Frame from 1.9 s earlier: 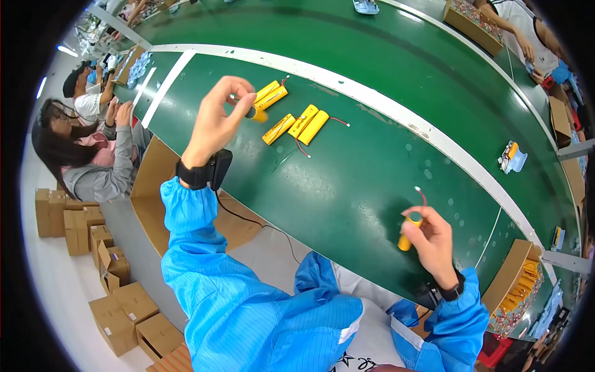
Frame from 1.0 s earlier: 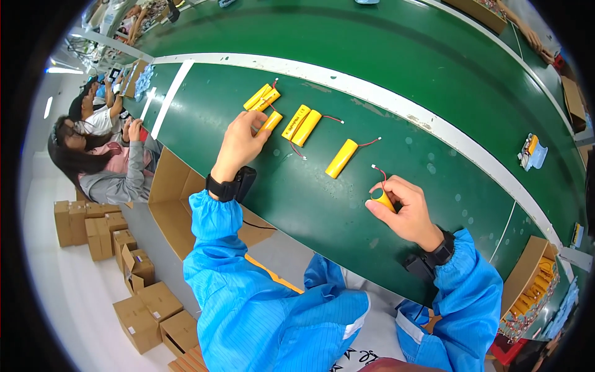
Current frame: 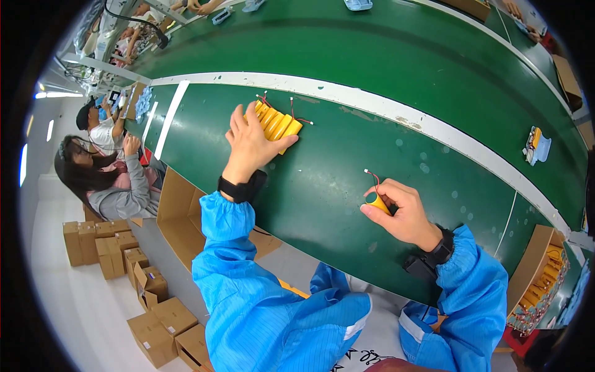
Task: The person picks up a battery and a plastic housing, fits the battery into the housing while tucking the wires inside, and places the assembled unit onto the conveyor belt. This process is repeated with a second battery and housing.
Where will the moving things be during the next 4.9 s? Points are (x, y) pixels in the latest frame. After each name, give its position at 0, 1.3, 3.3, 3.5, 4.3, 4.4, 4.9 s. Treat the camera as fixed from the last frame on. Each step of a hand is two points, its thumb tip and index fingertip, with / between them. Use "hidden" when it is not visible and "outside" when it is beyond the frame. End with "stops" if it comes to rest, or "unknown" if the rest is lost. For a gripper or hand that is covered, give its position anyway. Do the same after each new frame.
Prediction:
yellow battery with wire lead: (377, 204) (409, 185) (403, 183) stops
left hand: (290, 136)/(253, 103) (404, 195)/(401, 170) (397, 191)/(394, 168) (396, 191)/(394, 167) (395, 191)/(396, 168) (395, 191)/(398, 167) (392, 147)/(394, 157)
right hand: (366, 209)/(371, 197) (404, 177)/(404, 170) (397, 178)/(396, 174) (396, 178)/(395, 174) (396, 179)/(390, 173) (395, 179)/(390, 173) (388, 184)/(387, 182)

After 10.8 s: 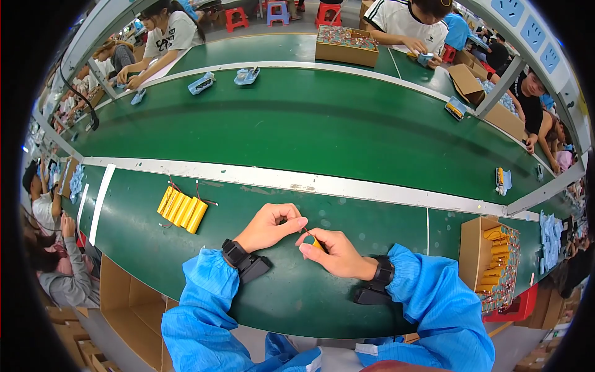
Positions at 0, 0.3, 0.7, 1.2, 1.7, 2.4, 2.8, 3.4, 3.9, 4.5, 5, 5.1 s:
yellow battery with wire lead: (315, 244) (315, 244) (317, 244) (319, 244) (314, 241) (310, 233) (322, 227) (338, 212) (335, 223) (334, 226) (336, 226) (339, 222)
light blue plastic housing: (246, 76) (246, 76) (246, 76) (246, 76) (246, 76) (259, 82) (258, 223) (297, 223) (294, 220) (290, 216) (301, 216) (302, 215)
left hand: (302, 222)/(297, 229) (302, 222)/(299, 229) (302, 215)/(300, 225) (274, 129)/(259, 120) (269, 97)/(255, 85) (261, 110)/(262, 109) (271, 154)/(273, 148) (308, 204)/(303, 185) (311, 214)/(296, 195) (286, 202)/(274, 204) (295, 213)/(296, 191) (296, 213)/(296, 192)

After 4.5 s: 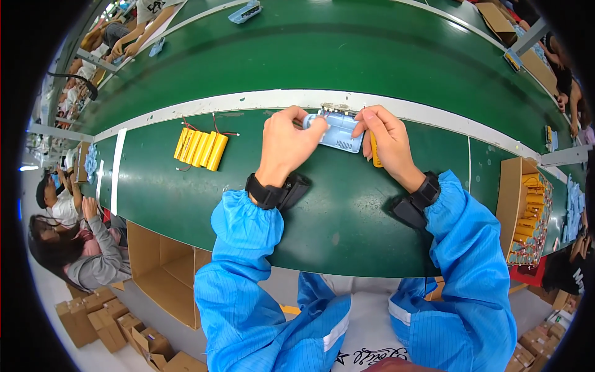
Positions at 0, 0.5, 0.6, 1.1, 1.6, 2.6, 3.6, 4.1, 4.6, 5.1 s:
yellow battery with wire lead: (376, 149) (379, 149) (383, 144) (375, 152) (359, 161) (365, 172) stops
light blue plastic housing: (337, 131) (354, 129) (355, 128) (354, 132) (354, 124) (365, 124) (358, 127) (360, 125) stops
left hand: (321, 124)/(307, 127) (331, 135)/(331, 111) (332, 135)/(331, 112) (342, 136)/(341, 113) (341, 141)/(331, 124) (345, 143)/(335, 126) (348, 142)/(337, 125) (347, 145)/(338, 127) stops
right hand: (368, 112)/(356, 120) (371, 112)/(357, 118) (377, 107)/(362, 112) (366, 119)/(358, 124) (362, 120)/(357, 124) (351, 127)/(353, 127) (352, 125)/(354, 125) stops

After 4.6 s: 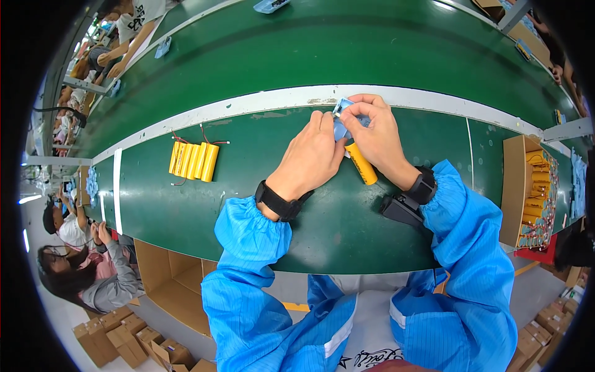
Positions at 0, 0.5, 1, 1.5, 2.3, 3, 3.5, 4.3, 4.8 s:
yellow battery with wire lead: (362, 163) (359, 163) (361, 163) (360, 164) (354, 163) (355, 140) (328, 133) (350, 132) (341, 123)
light blue plastic housing: (344, 120) (344, 120) (340, 122) (341, 122) (338, 134) (331, 138) (327, 137) (338, 134) (334, 132)
left hand: (339, 143)/(329, 122) (340, 143)/(330, 123) (340, 142)/(328, 110) (340, 144)/(327, 111) (347, 138)/(330, 113) (348, 138)/(328, 128) (340, 144)/(325, 125) (312, 151)/(322, 135) (313, 148)/(324, 124)
right hand: (345, 117)/(346, 116) (345, 117)/(345, 117) (341, 119)/(343, 118) (341, 119)/(341, 120) (374, 168)/(375, 147) (369, 142)/(372, 118) (338, 138)/(341, 118) (336, 143)/(335, 122) (329, 143)/(337, 106)

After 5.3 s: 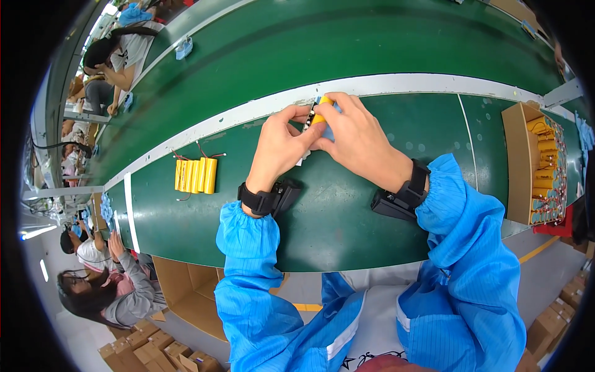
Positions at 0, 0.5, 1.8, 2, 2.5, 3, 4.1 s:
yellow battery with wire lead: (322, 111) (318, 123) (234, 58) stops
yellow battery with wire lead: (210, 176) (210, 176) (217, 175) (243, 144) (324, 112) (323, 110) (317, 120)
light blue plastic housing: (318, 122) (322, 124) (235, 65) stops
left hand: (322, 129)/(311, 114) (325, 134)/(309, 113) (225, 186)/(215, 178) (248, 162)/(245, 154) (321, 124)/(322, 105) (306, 108)/(312, 99) (308, 114)/(314, 113)
right hand: (320, 141)/(320, 110) (335, 121)/(328, 101) (333, 118)/(328, 124) (315, 135)/(308, 135) (312, 121)/(308, 107) (313, 122)/(310, 110) (306, 130)/(306, 118)

